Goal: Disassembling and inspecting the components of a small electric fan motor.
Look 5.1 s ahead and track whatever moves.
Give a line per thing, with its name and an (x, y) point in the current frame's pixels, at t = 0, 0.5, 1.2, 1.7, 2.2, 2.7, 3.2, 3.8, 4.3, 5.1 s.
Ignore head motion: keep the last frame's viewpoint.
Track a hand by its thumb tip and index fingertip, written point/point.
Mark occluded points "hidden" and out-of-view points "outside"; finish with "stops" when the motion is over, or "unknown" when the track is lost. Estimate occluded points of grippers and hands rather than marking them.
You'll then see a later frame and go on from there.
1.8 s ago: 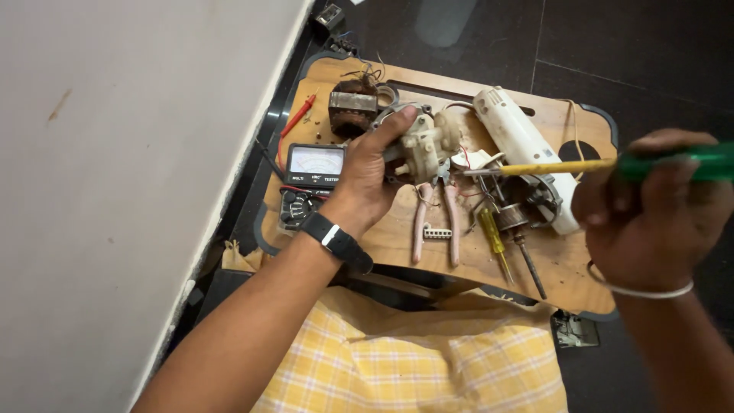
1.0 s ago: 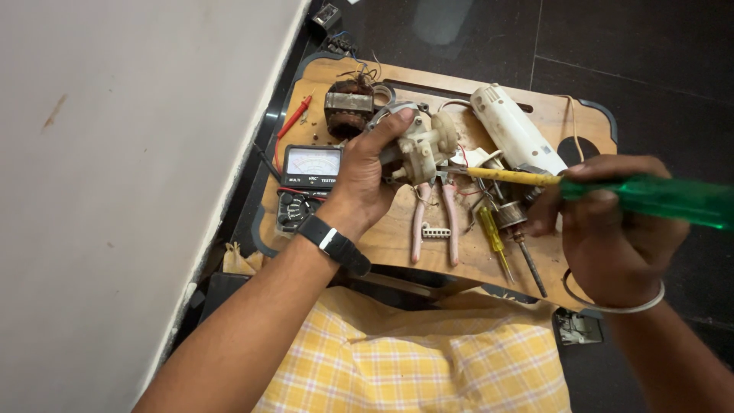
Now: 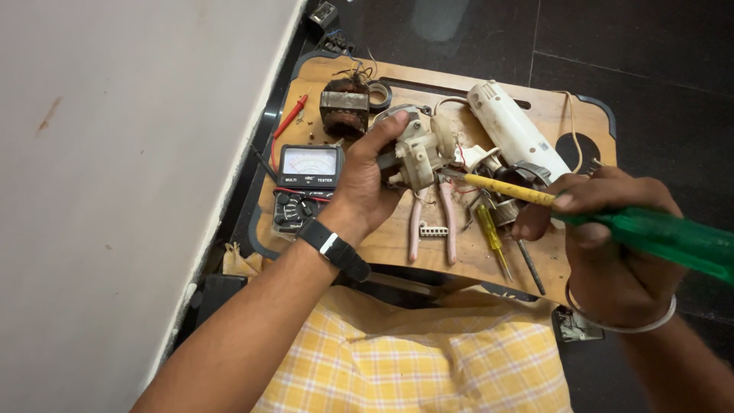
green-handled screwdriver with yellow shaft: (568, 205) (552, 216) (519, 133) (552, 125) (526, 113) (513, 100) (500, 98) (508, 122) (506, 119) (522, 123)
metal motor end housing with white gearbox: (414, 147) (416, 149) (417, 163) (419, 170) (423, 177) (425, 175) (421, 177) (424, 180) (427, 179) (432, 187)
left hand: (398, 119)/(415, 127) (404, 123)/(418, 127) (404, 129)/(409, 138) (411, 134)/(405, 141) (417, 141)/(422, 151) (416, 139)/(424, 154) (411, 141)/(415, 155) (414, 147)/(419, 161) (415, 143)/(420, 157) (424, 154)/(433, 169)
right hand: (582, 213)/(567, 202) (558, 220)/(548, 208) (564, 48)/(555, 55) (638, 30)/(564, 129) (670, 35)/(562, 71) (646, 27)/(536, 25) (610, 29)/(522, 48) (630, 39)/(518, 65) (604, 72)/(534, 82) (659, 7)/(570, 53)

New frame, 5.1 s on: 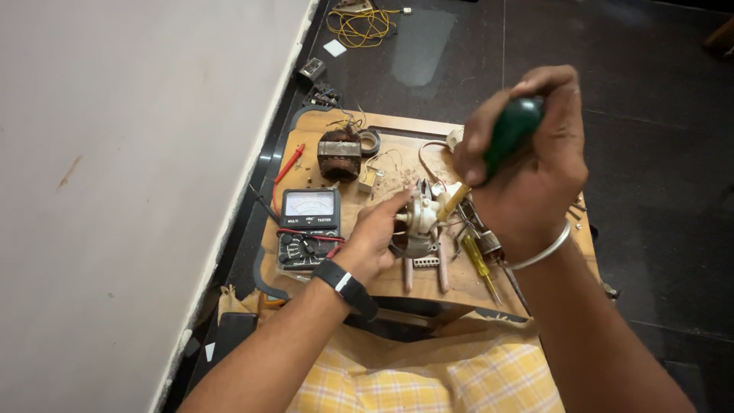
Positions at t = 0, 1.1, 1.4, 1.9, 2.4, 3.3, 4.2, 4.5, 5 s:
green-handled screwdriver with yellow shaft: (485, 168) (495, 174) (477, 203) (472, 201) (471, 201) (469, 209) (472, 209) (525, 189) (479, 208)
metal motor end housing with white gearbox: (417, 219) (381, 190) (369, 174) (367, 174) (367, 177) (368, 181) (372, 177) (381, 184) (414, 201)
left hand: (408, 190)/(418, 203) (390, 169)/(389, 167) (377, 155)/(378, 162) (374, 154)/(373, 170) (373, 153)/(373, 168) (376, 158)/(377, 170) (373, 155)/(377, 160) (374, 160)/(378, 164) (410, 188)/(413, 192)
right hand: (575, 81)/(515, 115) (564, 129)/(543, 157) (531, 204)/(506, 202) (513, 186)/(497, 183) (498, 216)/(499, 192) (486, 226)/(486, 210) (484, 222)/(475, 206) (511, 209)/(515, 192) (436, 222)/(436, 218)

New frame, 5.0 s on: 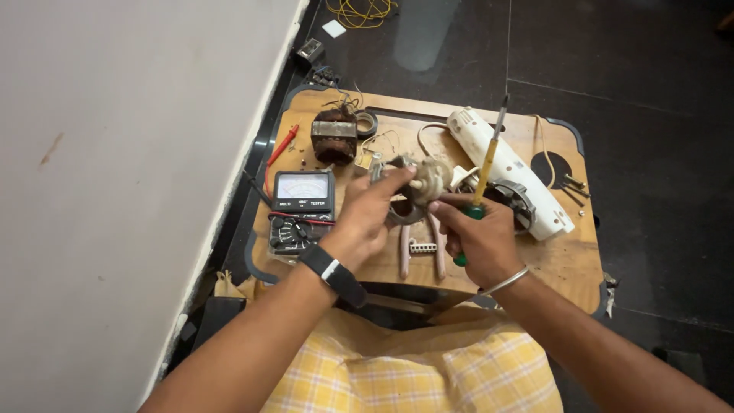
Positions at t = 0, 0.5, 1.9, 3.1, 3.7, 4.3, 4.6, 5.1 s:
green-handled screwdriver with yellow shaft: (481, 193) (496, 174) (499, 214) (521, 163) (493, 177) (497, 174) (500, 172) (496, 180)
metal motor end housing with white gearbox: (413, 186) (404, 174) (385, 154) (398, 146) (376, 139) (379, 139) (381, 140) (378, 149)
left hand: (409, 171)/(413, 176) (397, 159)/(397, 164) (378, 140)/(378, 142) (387, 155)/(388, 133) (376, 147)/(374, 132) (380, 149)/(379, 136) (382, 151)/(382, 140) (377, 155)/(380, 148)
right hand: (436, 207)/(436, 203) (453, 190)/(454, 191) (496, 241)/(501, 236) (522, 197)/(521, 159) (508, 200)/(505, 172) (510, 194)/(509, 171) (514, 188)/(510, 171) (511, 189)/(503, 178)

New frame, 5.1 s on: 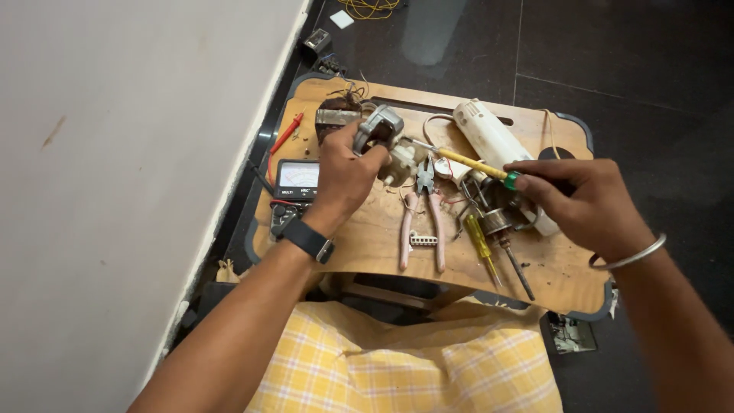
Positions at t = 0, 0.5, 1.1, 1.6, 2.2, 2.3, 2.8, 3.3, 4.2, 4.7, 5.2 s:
green-handled screwdriver with yellow shaft: (505, 177) (497, 180) (491, 175) (490, 179) (494, 179) (494, 179) (499, 169) (502, 152) (497, 148) (501, 157) (506, 147)
metal motor end housing with white gearbox: (384, 143) (384, 139) (379, 137) (377, 139) (381, 138) (381, 138) (380, 137) (377, 131) (371, 127) (375, 131) (379, 132)
right hand: (520, 186)/(513, 175) (506, 187)/(509, 182) (508, 177)/(505, 183) (501, 190)/(499, 185) (493, 199)/(504, 176) (494, 203)/(502, 187) (540, 158)/(522, 158) (574, 132)/(551, 146) (556, 144)/(539, 161) (518, 177)/(550, 137) (573, 141)/(561, 136)

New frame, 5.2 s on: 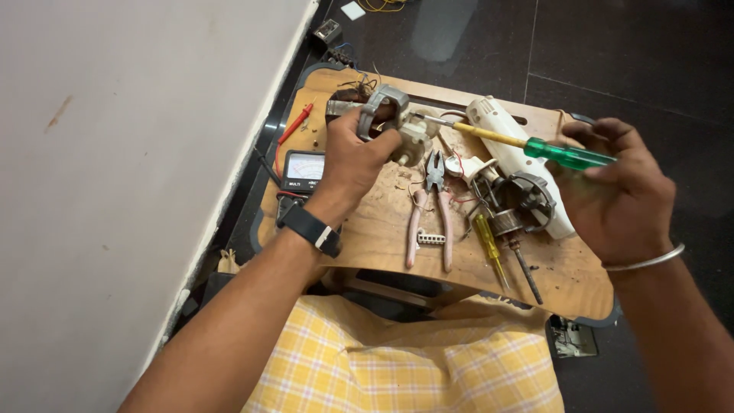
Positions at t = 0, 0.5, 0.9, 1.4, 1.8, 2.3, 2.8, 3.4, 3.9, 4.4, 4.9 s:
green-handled screwdriver with yellow shaft: (523, 145) (513, 152) (511, 144) (514, 143) (514, 143) (525, 138) (512, 147) (514, 164) (505, 165) (517, 157) (510, 157)
metal motor end housing with white gearbox: (395, 124) (389, 121) (389, 119) (392, 121) (392, 123) (392, 123) (391, 126) (397, 132) (391, 128) (400, 138) (393, 133)
right hand: (594, 141)/(581, 135) (597, 134)/(562, 143) (598, 127)/(573, 127) (606, 122)/(565, 140) (547, 155)/(562, 133) (545, 156)/(556, 137) (536, 169)/(543, 149) (566, 154)/(541, 172) (519, 181)/(524, 172) (543, 172)/(545, 159) (548, 162)/(546, 159)

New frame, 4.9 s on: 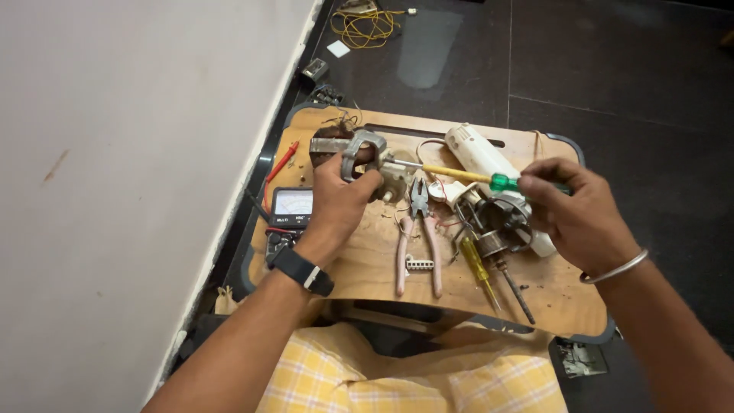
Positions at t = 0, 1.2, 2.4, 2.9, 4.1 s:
green-handled screwdriver with yellow shaft: (490, 180) (483, 175) (487, 175) (488, 179) (503, 155)
metal motor end housing with white gearbox: (374, 164) (372, 159) (374, 165) (375, 167) (425, 203)
left hand: (378, 172)/(380, 164) (377, 167)/(369, 152) (378, 173)/(371, 158) (379, 174)/(372, 158) (406, 201)/(413, 183)
right hand: (526, 183)/(524, 180) (534, 171)/(537, 162) (539, 183)/(531, 161) (511, 197)/(519, 179) (428, 239)/(467, 197)

